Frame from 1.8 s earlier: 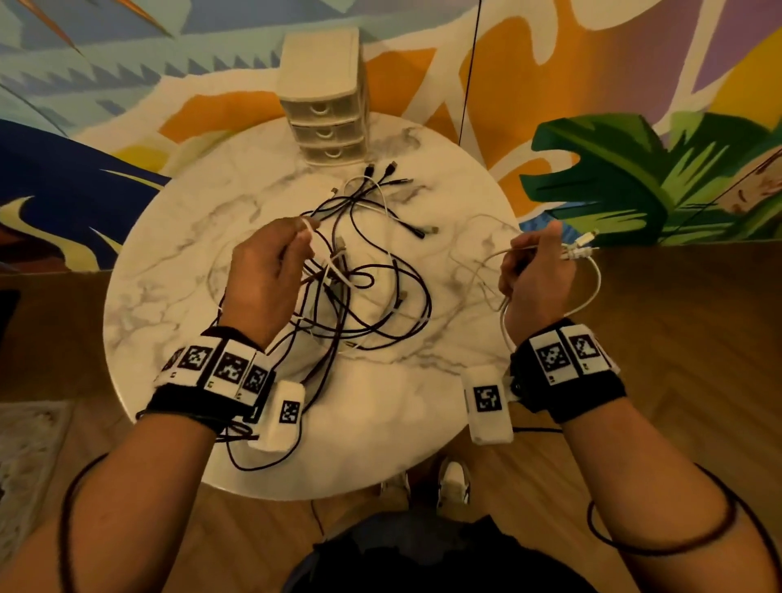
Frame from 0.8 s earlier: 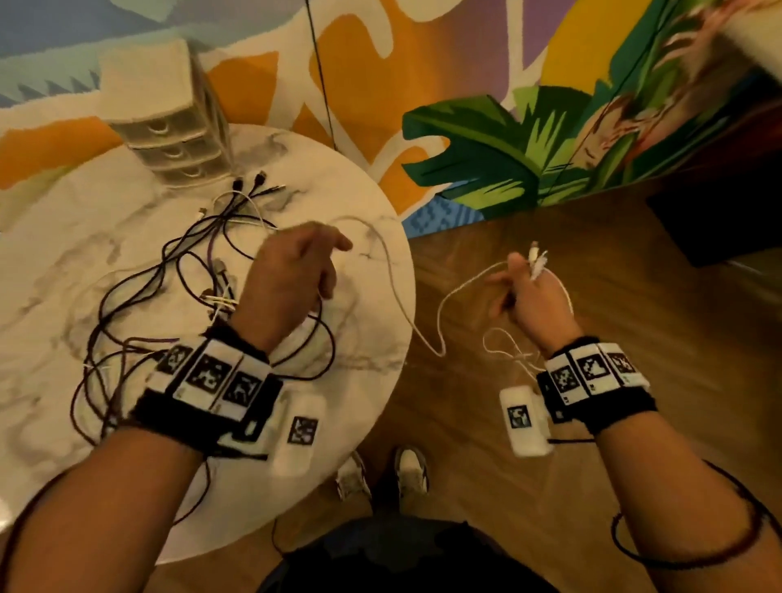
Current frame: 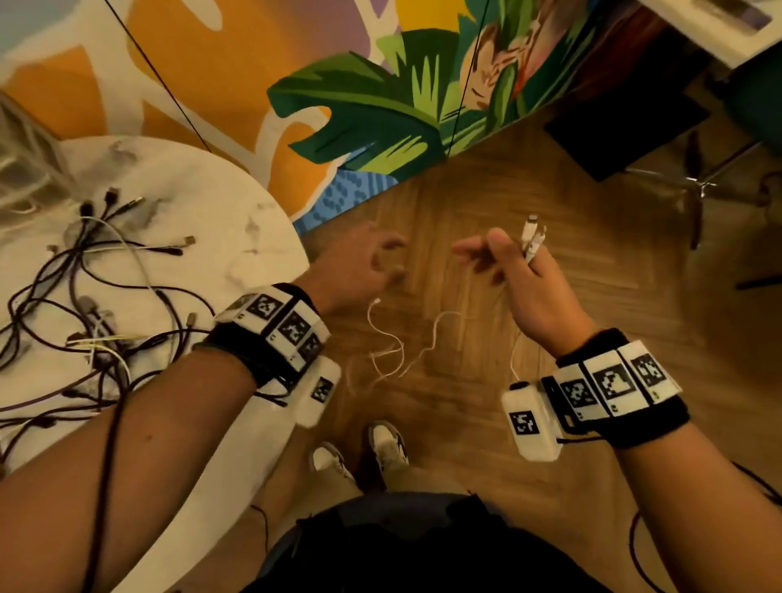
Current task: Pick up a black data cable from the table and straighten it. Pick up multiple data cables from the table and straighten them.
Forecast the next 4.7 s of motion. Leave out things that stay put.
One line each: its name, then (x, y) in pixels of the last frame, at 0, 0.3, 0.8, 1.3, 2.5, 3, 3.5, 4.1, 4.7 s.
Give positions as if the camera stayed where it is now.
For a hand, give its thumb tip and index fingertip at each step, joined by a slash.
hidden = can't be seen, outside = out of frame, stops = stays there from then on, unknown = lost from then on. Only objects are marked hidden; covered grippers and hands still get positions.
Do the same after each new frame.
white data cables: (434, 330) (446, 319) (430, 248) (434, 259) (401, 274) (389, 321) (325, 353) (313, 402) (287, 421)
black data cable: hidden hidden hidden hidden hidden hidden hidden (225, 359) (207, 321)
left hand: (405, 267)/(407, 232) (495, 247)/(505, 260) (438, 31)/(395, 85) (408, 5)/(360, 62) (394, 175)/(383, 168) (409, 208)/(391, 219) (305, 290)/(296, 277) (210, 410)/(218, 385) (218, 411)/(214, 398)
right hand: (499, 226)/(458, 247) (470, 175)/(422, 196) (465, 303)/(470, 325) (477, 316)/(485, 336) (397, 153)/(368, 182) (360, 261)/(343, 240) (291, 274)/(299, 302) (270, 314)/(276, 356) (233, 326)/(241, 343)

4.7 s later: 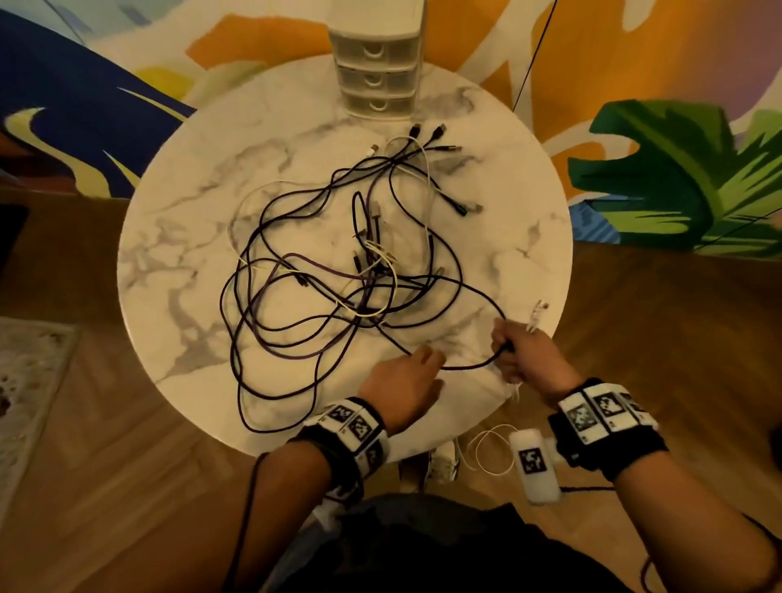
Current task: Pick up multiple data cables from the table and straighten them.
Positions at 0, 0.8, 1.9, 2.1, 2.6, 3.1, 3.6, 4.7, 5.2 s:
white data cables: (496, 434) (507, 447) (532, 424) (537, 455) (555, 443) (528, 459) (527, 456) (533, 451) (543, 472)
black data cable: (483, 300) (491, 354) (527, 346) (495, 383) (532, 263) (475, 279) (476, 209) (512, 203) (550, 208)
left hand: (442, 378)/(439, 361) (424, 378)/(426, 369) (524, 357)/(547, 313) (500, 393)/(491, 400) (514, 260)/(489, 268) (382, 291)/(384, 292) (378, 215)/(382, 250) (409, 254)/(405, 259) (418, 275)/(412, 270)
right hand: (495, 317)/(503, 341) (500, 331)/(481, 328) (586, 301)/(546, 300) (613, 291)/(572, 295) (559, 264)/(512, 321) (640, 247)/(568, 263) (619, 264)/(546, 298) (697, 192)/(615, 198) (454, 263)/(463, 303)

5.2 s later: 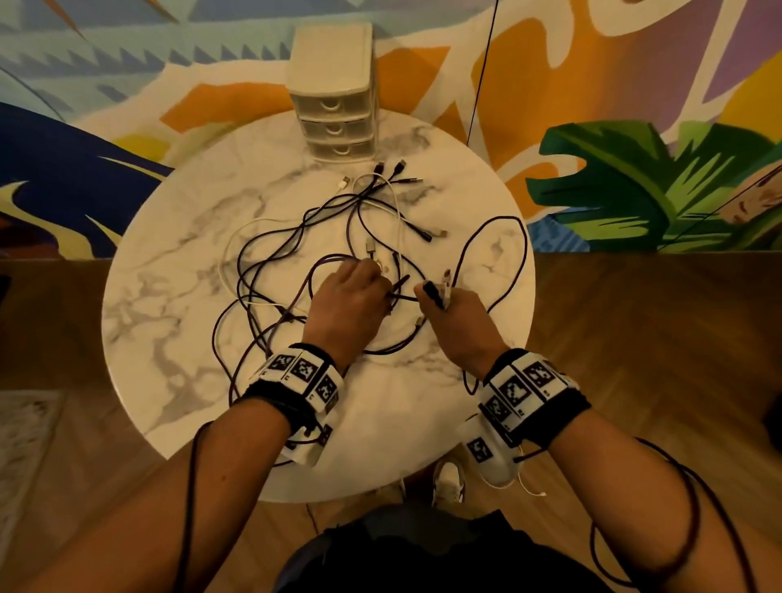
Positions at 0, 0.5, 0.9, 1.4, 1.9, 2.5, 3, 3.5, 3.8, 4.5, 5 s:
white data cables: (520, 471) (498, 446) (502, 444) (528, 478) (505, 442) (472, 275) (489, 366) (484, 366) (468, 286) (478, 461) (514, 467)
black data cable: (495, 226) (453, 231) (443, 238) (510, 197) (446, 253) (481, 268) (430, 273) (441, 262) (499, 276) (440, 277) (506, 286)
left hand: (387, 298)/(382, 294) (324, 302)/(321, 305) (286, 266)/(286, 268) (406, 247)/(397, 258) (324, 295)/(327, 303) (374, 275)/(380, 268) (342, 288)/(346, 286) (354, 286)/(356, 281) (352, 331)/(352, 325) (310, 289)/(305, 288) (364, 297)/(355, 277)
right hand: (417, 284)/(430, 320) (513, 210)/(525, 246) (536, 220)/(533, 255) (459, 232)/(418, 261) (545, 198)/(497, 234) (431, 261)/(405, 298) (470, 237)/(456, 266) (482, 236)/(440, 243) (427, 276)/(396, 303) (515, 246)/(476, 269) (600, 250)/(554, 271)

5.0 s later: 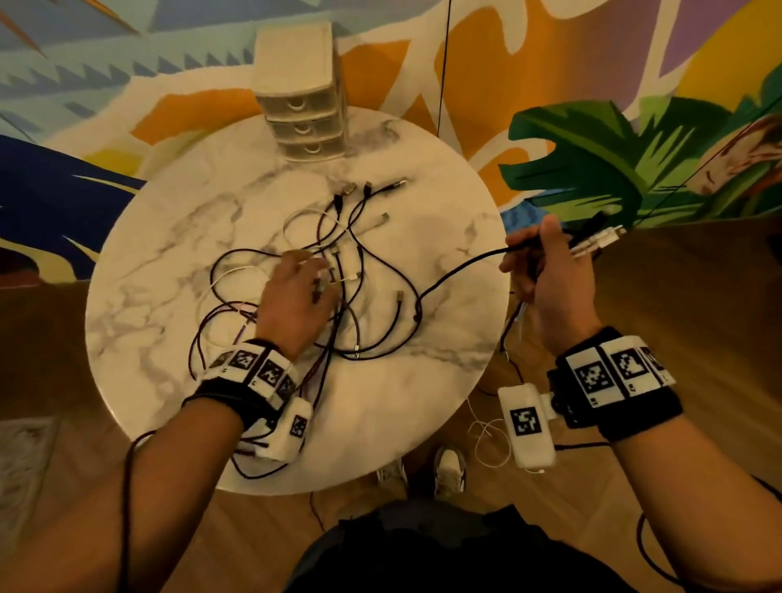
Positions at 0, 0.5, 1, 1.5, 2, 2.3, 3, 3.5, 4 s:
white data cables: (491, 430) (562, 445) (636, 475) (738, 446) (703, 345) (699, 334) (769, 273) (733, 262) (743, 229)
black data cable: (470, 260) (654, 252) (618, 407) (752, 421) (690, 322) (707, 337) (769, 273) (731, 262) (748, 230)
left hand: (339, 285)/(330, 268) (605, 192)/(577, 220) (575, 284)/(556, 285) outside outside outside/(777, 262) outside outside (774, 267)/(748, 274)
right hand: (554, 217)/(513, 241) (671, 255)/(608, 297) outside/(780, 369) outside (641, 363)/(664, 398) (638, 351)/(648, 380) (664, 335)/(691, 365) (647, 348)/(648, 378) (659, 306)/(649, 316)

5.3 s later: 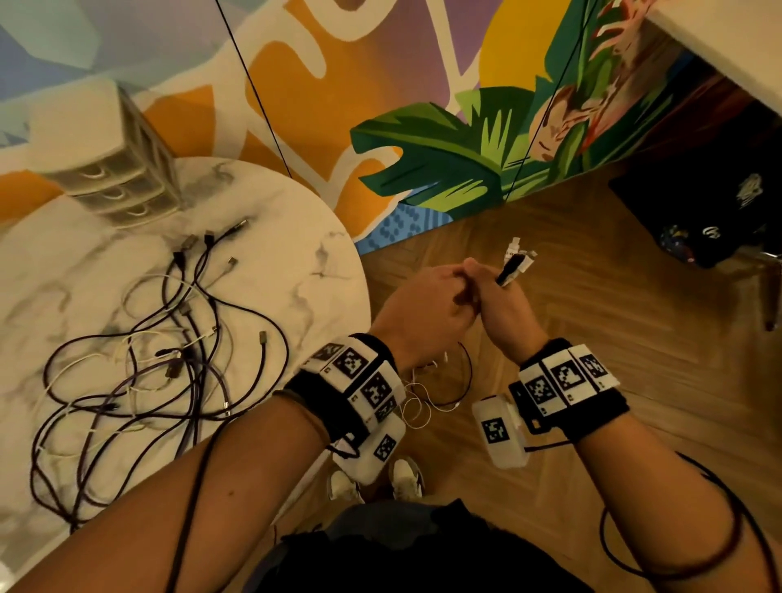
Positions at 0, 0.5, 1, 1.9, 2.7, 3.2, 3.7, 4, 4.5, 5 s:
white data cables: (428, 373) (426, 390) (360, 407) (317, 417) (333, 416) (209, 298) (306, 407) (325, 413) (143, 297) (218, 244)
black data cable: (464, 373) (441, 392) (391, 407) (342, 357) (344, 386) (325, 366) (303, 343) (330, 352) hidden hidden
black data cable: (263, 379) (263, 379) (263, 379) (295, 380) (221, 331) (213, 339) (222, 300) (233, 307) (166, 342) (172, 314)
left hand: (479, 293)/(480, 295) (465, 284)/(445, 289) (386, 320)/(374, 302) (275, 384)/(279, 356) (97, 348)/(109, 368) (169, 348)/(178, 348) (95, 391)/(97, 393) (96, 387)/(106, 393) (115, 381)/(117, 391) (127, 400)/(107, 383)
right hand: (470, 259)/(441, 284) (422, 327)/(414, 334) (351, 331)/(348, 345) (269, 336)/(271, 376) (310, 302)/(320, 361) (164, 323)/(165, 338) (250, 229)/(256, 258) (293, 238)/(287, 257) (107, 328)/(135, 356) (172, 251)/(200, 287)

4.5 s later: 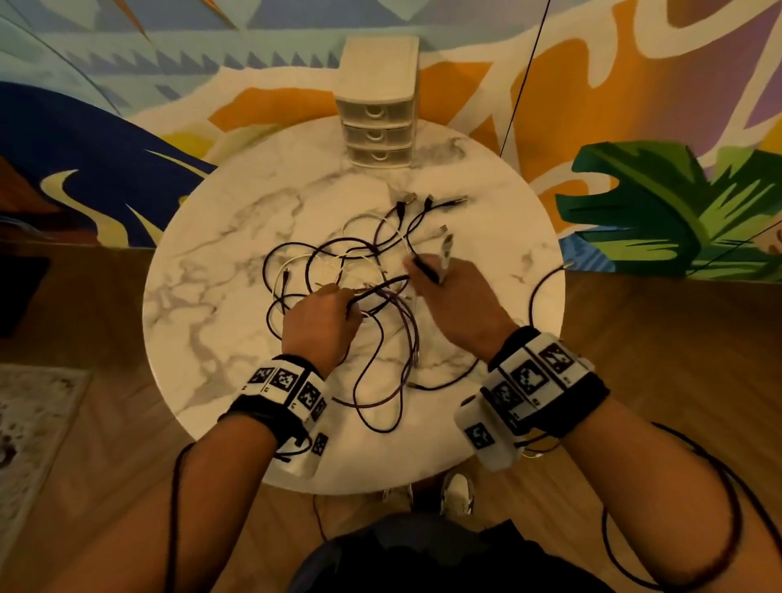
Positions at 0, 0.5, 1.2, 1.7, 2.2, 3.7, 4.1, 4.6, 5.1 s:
white data cables: (446, 248) (545, 230) (553, 350) (533, 427) (599, 428) (696, 368) (661, 347) (753, 353) (681, 303)
black data cable: hidden hidden hidden (564, 390) (641, 439) (704, 368) (672, 347) (753, 353) (684, 304)
black data cable: (389, 284) (424, 266) (471, 240) (532, 275) (664, 364) (717, 365) (683, 348) (771, 355) (695, 305)
left hand: (356, 301)/(350, 309) (343, 318)/(327, 295) (349, 279)/(349, 293) (463, 228)/(465, 235) (743, 293)/(727, 306) outside/(766, 302) outside/(704, 255) outside outside
right hand: (405, 261)/(414, 295) (491, 218)/(502, 262) (553, 212)/(543, 250) (626, 302)/(611, 325) (699, 333)/(655, 332) (639, 362)/(634, 380) (641, 402)/(658, 436) (666, 380)/(702, 401) (627, 406)/(615, 418)

